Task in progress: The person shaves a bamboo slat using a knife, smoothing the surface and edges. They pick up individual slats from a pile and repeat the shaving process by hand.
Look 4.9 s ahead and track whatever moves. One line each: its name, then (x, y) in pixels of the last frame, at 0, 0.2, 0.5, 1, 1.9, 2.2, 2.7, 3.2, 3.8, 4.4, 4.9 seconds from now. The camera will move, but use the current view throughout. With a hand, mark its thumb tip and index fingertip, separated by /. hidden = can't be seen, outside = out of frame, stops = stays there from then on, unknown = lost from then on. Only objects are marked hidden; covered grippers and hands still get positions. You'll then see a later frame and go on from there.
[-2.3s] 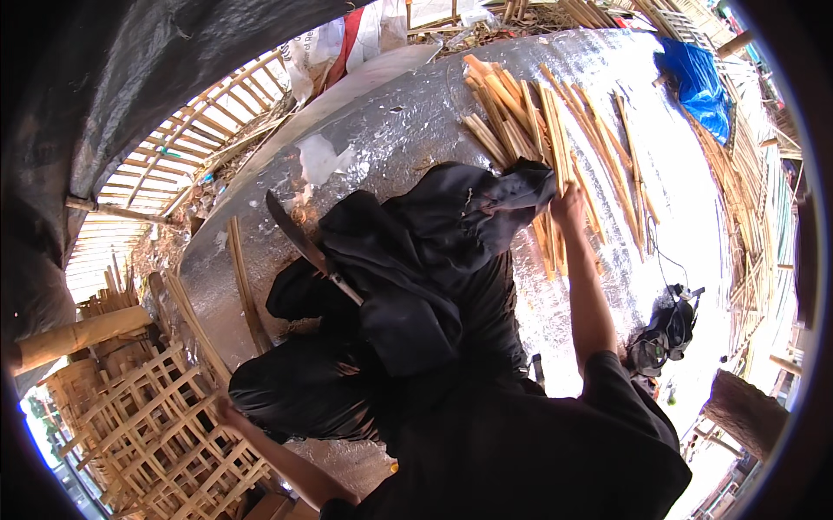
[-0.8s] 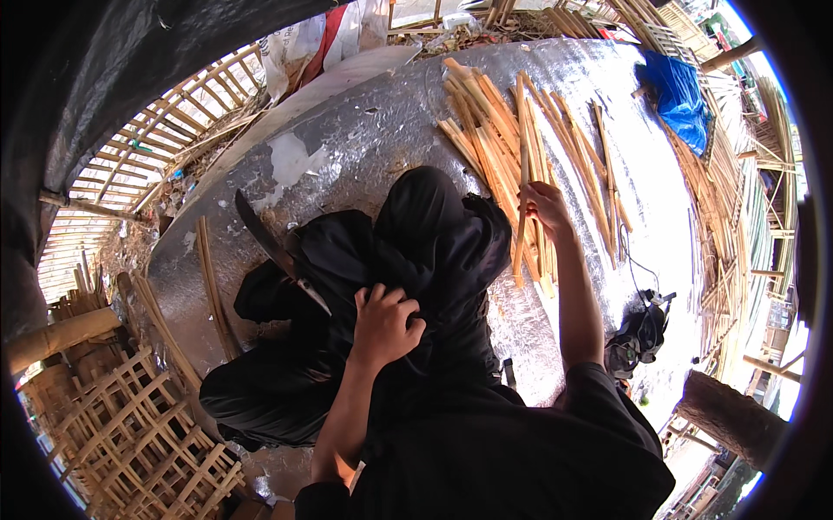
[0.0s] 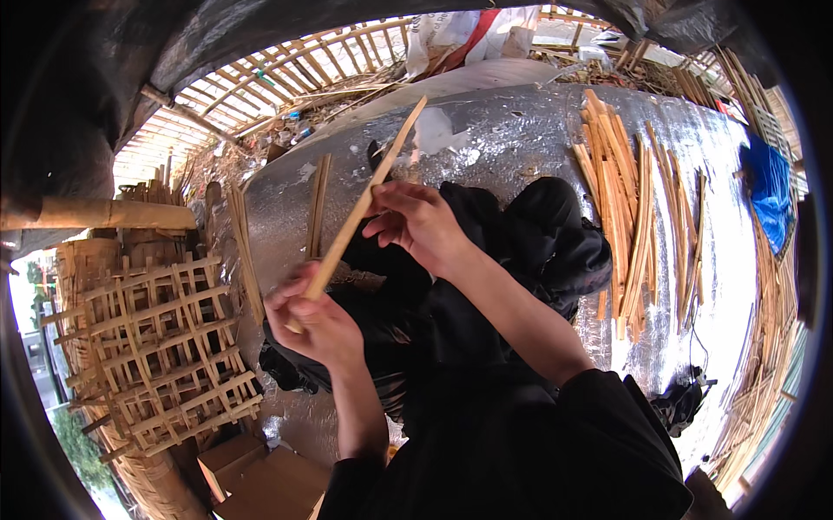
thin bamboo slat: (361, 208) (317, 239) (289, 258) (260, 225) (300, 167) (304, 177) (329, 147) (334, 162) (329, 181) (357, 167) (342, 182)
long dark-bladed knife: (379, 166) (379, 166) (401, 207) (408, 209) (354, 162) (358, 113) (390, 154) (397, 147) (414, 152) (410, 172) (413, 172)
left hand: (290, 310)/(301, 277) (233, 312)/(252, 279) (158, 351)/(184, 304) (138, 245)/(188, 212) (192, 142)/(242, 169) (205, 141)/(242, 190) (271, 88)/(291, 137) (245, 128)/(264, 172) (238, 166)/(256, 205) (275, 139)/(285, 179) (247, 158)/(263, 203)
right hand: (382, 189)/(373, 198) (374, 245)/(384, 236) (419, 253)/(431, 236) (415, 247)/(416, 243) (381, 215)/(394, 200) (369, 166)/(386, 150) (393, 205)/(407, 191) (396, 206)/(411, 199) (426, 207)/(436, 200) (398, 218)/(407, 203) (411, 221)/(422, 216)

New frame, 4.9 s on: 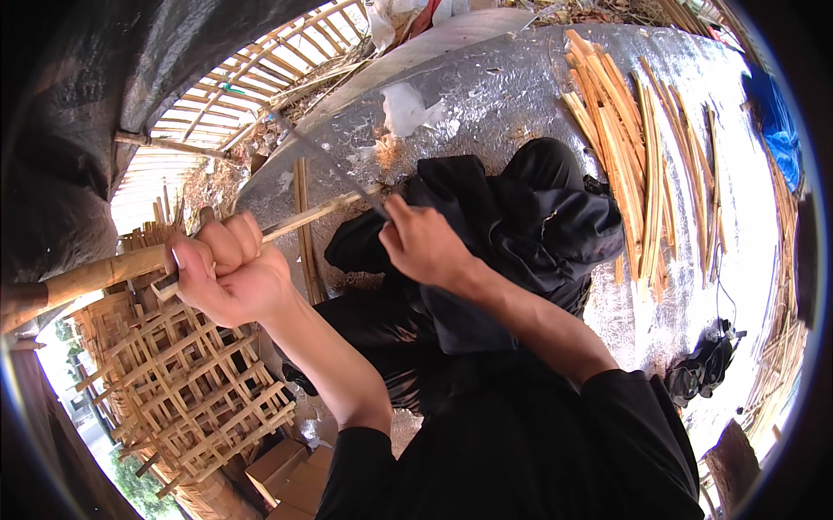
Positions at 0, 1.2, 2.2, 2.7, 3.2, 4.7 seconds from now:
long dark-bladed knife: (358, 188) (353, 201) (326, 206) (308, 212) (329, 210) (270, 224)
left hand: (169, 250)/(208, 275) (172, 297)/(209, 298) (163, 275)/(206, 303) (166, 250)/(215, 288) (161, 266)/(197, 292) (151, 336)/(205, 301)
right hand: (386, 225)/(397, 217) (388, 240)/(398, 231) (374, 247)/(380, 234) (352, 252)/(362, 238) (372, 250)/(380, 241) (327, 264)/(334, 248)

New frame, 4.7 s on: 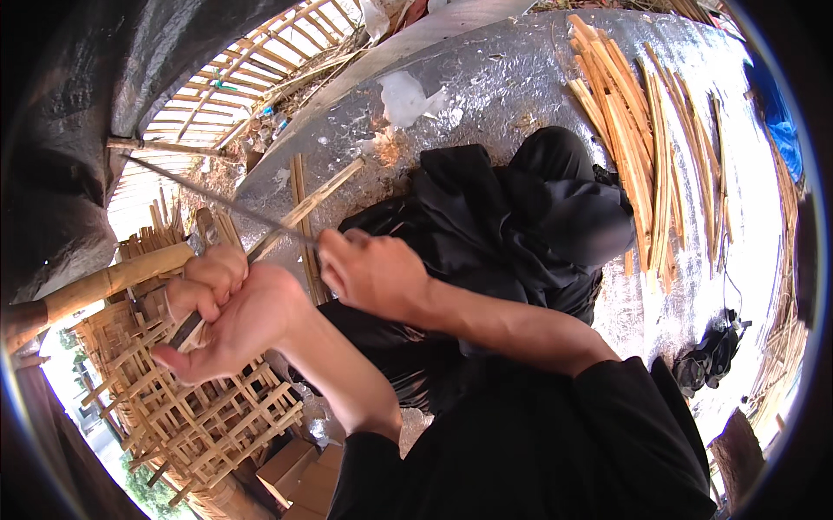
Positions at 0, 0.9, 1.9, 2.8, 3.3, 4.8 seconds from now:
thin bamboo slat: (271, 238) (273, 237) (269, 227) (263, 229) (278, 253) (263, 225)
long dark-bladed knife: (271, 224) (351, 173) (304, 206) (378, 167) (275, 244) (322, 199)
left hand: (149, 354)/(204, 313) (148, 344)/(195, 315) (139, 336)/(193, 302) (139, 343)/(188, 314) (177, 364)/(230, 326) (147, 321)/(194, 274)
right hand: (332, 264)/(339, 247) (381, 219)/(388, 203) (340, 241)/(348, 223) (386, 200)/(402, 198) (339, 282)/(347, 272) (359, 243)/(367, 234)

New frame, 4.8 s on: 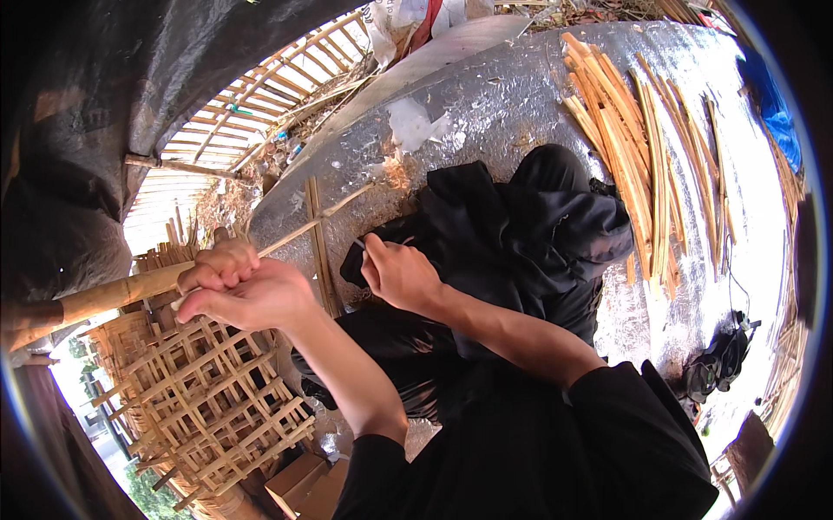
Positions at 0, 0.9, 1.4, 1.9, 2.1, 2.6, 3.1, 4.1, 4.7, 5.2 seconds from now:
thin bamboo slat: (280, 242) (274, 241) (272, 239) (277, 241) (273, 230) (268, 228) (265, 229) (266, 238) (261, 244) (247, 282)
long dark-bladed knife: (332, 221) (289, 230) (333, 218) (353, 201) (304, 216) (283, 214) (331, 209) (370, 207) (381, 196) (377, 201)
left hand: (174, 321)/(218, 283) (161, 317)/(209, 286) (152, 314)/(199, 286) (163, 315)/(213, 287) (152, 299)/(209, 268) (144, 293)/(196, 272) (141, 299)/(190, 273) (143, 309)/(183, 285) (145, 313)/(188, 294) (156, 400)/(177, 379)
right hand: (367, 261)/(374, 253) (349, 266)/(357, 251) (361, 257)/(366, 246) (382, 240)/(391, 228) (353, 255)/(361, 241) (339, 253)/(347, 238) (360, 247)/(367, 238) (382, 242)/(388, 232) (397, 220)/(404, 221) (401, 216)/(398, 219)

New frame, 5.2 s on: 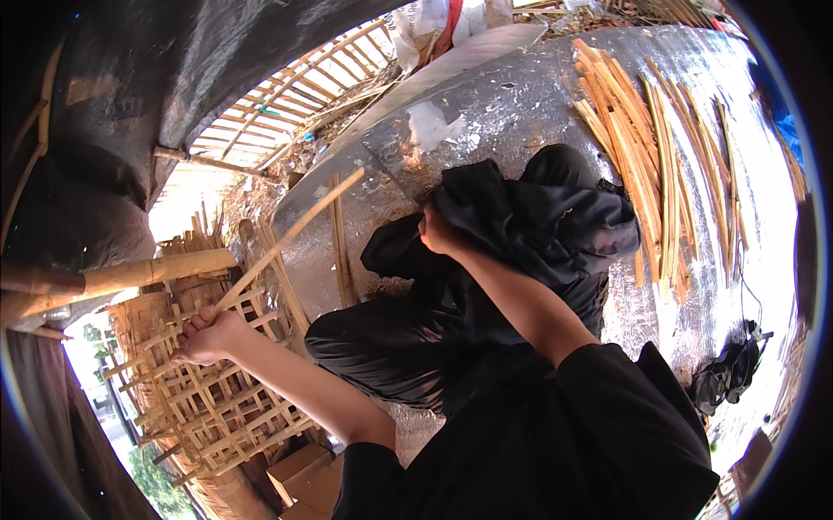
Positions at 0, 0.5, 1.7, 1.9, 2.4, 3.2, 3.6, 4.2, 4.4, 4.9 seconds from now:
thin bamboo slat: (273, 251) (332, 240) (345, 272) (345, 259) (338, 257) (323, 110) (256, 293) (275, 255) (300, 256) (319, 266)
long dark-bladed knife: (405, 191) (416, 193) (416, 193) (416, 193) (416, 193) (416, 193) (416, 193) (423, 194) (424, 193) (366, 200)
left hand: (169, 352)/(193, 334) (215, 338)/(224, 344) (234, 342)/(244, 349) (242, 339)/(246, 345) (240, 357)/(245, 358) (216, 296)/(231, 268) (168, 364)/(217, 332) (179, 366)/(222, 334) (217, 364)/(264, 321) (242, 364)/(290, 327)
right hand: (427, 208)/(424, 210) (425, 184)/(426, 170) (446, 190)/(444, 195) (444, 158)/(444, 167) (479, 131)/(492, 122) (312, 22)/(301, 25) (277, 269)/(263, 258) (447, 234)/(457, 215) (443, 223)/(449, 218) (391, 240)/(404, 228)

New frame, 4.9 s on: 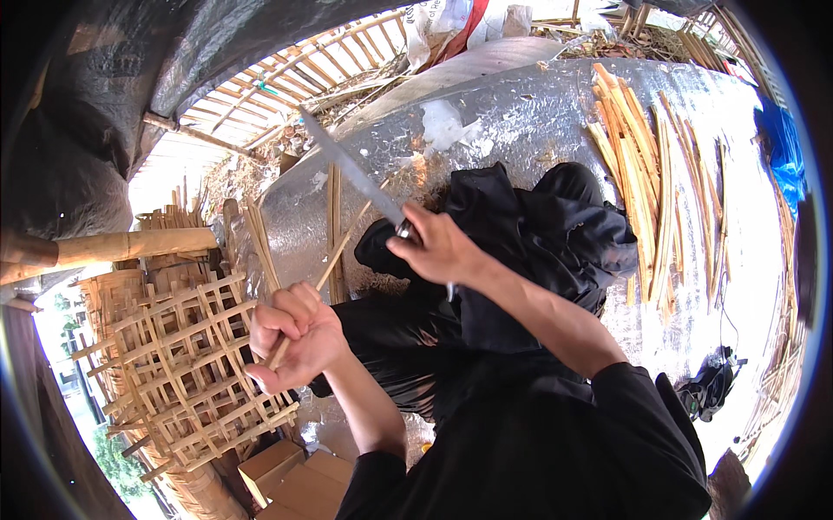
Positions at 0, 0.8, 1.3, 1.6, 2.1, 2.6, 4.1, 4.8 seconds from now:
thin bamboo slat: (328, 268) (325, 242) (322, 238) (318, 240) (330, 229) (318, 243) (299, 225) (301, 258)
long dark-bladed knife: (380, 199) (365, 202) (363, 205) (401, 206) (400, 200) (393, 203) (406, 202) (357, 217)
left hand: (237, 375)/(291, 334) (214, 353)/(269, 307) (214, 352)/(271, 307) (202, 336)/(257, 303) (210, 337)/(269, 297) (194, 325)/(251, 304) (167, 289)/(232, 267) (199, 382)/(237, 317)
right hand: (396, 243)/(408, 231) (393, 241)/(413, 235) (393, 238)/(411, 230) (410, 232)/(427, 229) (411, 227)/(427, 223) (406, 232)/(422, 229) (420, 232)/(431, 230) (387, 253)/(403, 247)

